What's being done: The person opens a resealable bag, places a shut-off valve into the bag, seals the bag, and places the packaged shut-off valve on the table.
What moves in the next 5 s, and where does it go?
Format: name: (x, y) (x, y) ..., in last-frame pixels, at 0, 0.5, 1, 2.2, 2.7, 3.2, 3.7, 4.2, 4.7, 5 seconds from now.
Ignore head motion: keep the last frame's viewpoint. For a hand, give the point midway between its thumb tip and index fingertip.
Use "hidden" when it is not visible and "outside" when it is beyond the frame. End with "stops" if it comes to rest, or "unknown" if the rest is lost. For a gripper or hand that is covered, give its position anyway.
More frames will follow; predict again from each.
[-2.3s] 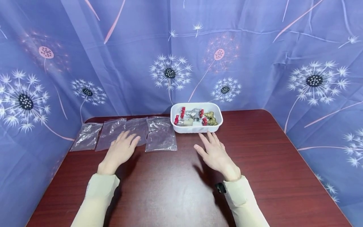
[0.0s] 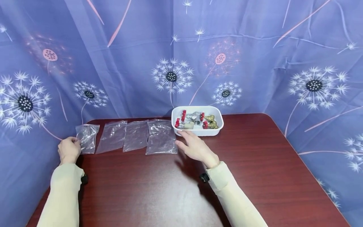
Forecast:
small clear resealable bag: (87, 138) (101, 133) (127, 136) (162, 150) (169, 151) (173, 152) (175, 150) (177, 156) (177, 155) (174, 157)
left hand: (79, 140) (93, 133) (121, 134) (158, 146) (165, 142) (177, 144) (177, 149) (181, 160) (179, 158) (173, 149)
right hand: (178, 136) (172, 130) (167, 126) (174, 134) (177, 137) (179, 138) (182, 137) (185, 139) stops

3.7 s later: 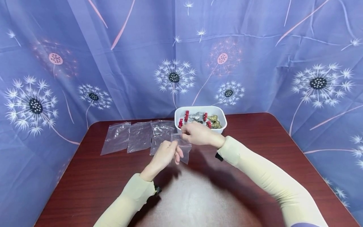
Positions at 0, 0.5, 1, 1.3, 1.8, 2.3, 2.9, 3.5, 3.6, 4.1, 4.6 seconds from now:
left hand: (181, 149) (185, 160) (183, 158) (177, 148) (177, 152) (177, 157) stops
right hand: (186, 138) (189, 139) (186, 139) (187, 141) (186, 140) (186, 140) (197, 119) (210, 107) (211, 106) (211, 107) (215, 109)

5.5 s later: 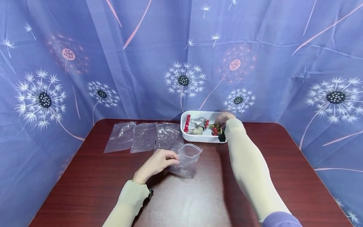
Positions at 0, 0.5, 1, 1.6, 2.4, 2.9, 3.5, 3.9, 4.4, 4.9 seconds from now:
brass shut-off valve with red handle: (213, 125) (212, 126) (212, 123) (211, 120) (212, 109) (199, 119) (191, 138) (190, 138) (188, 137) (186, 142)
left hand: (181, 163) (181, 164) (181, 163) (181, 163) (180, 162) (180, 162) (180, 161) (180, 161) (179, 156) (178, 154)
right hand: (218, 124) (216, 128) (217, 121) (215, 116) (213, 102) (199, 113) (189, 133) (190, 133) (188, 133) (184, 137)

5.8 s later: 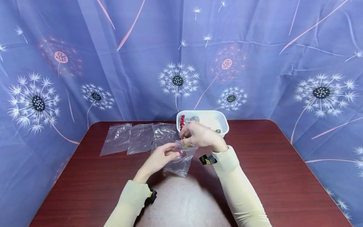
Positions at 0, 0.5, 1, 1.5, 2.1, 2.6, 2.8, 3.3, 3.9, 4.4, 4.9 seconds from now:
small clear resealable bag: (180, 160) (180, 160) (179, 156) (177, 154) (176, 153) (180, 156) (182, 155) stops
brass shut-off valve with red handle: (184, 147) (183, 151) (180, 159) (178, 157) (178, 157) (183, 159) (187, 158) (189, 157) stops
left hand: (181, 151) (181, 148) (181, 147) (177, 143) (173, 142) (175, 144) (176, 144) (175, 144) (178, 143) stops
right hand: (182, 141) (179, 145) (181, 140) (193, 149) (190, 148) (194, 147) (197, 146) (197, 145) (186, 142) (181, 143) (181, 144)

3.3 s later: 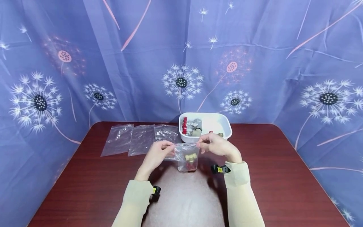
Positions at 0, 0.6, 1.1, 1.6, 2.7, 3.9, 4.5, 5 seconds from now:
right hand: (200, 149) (188, 145) (183, 147) (183, 147) (186, 148) (187, 149) stops

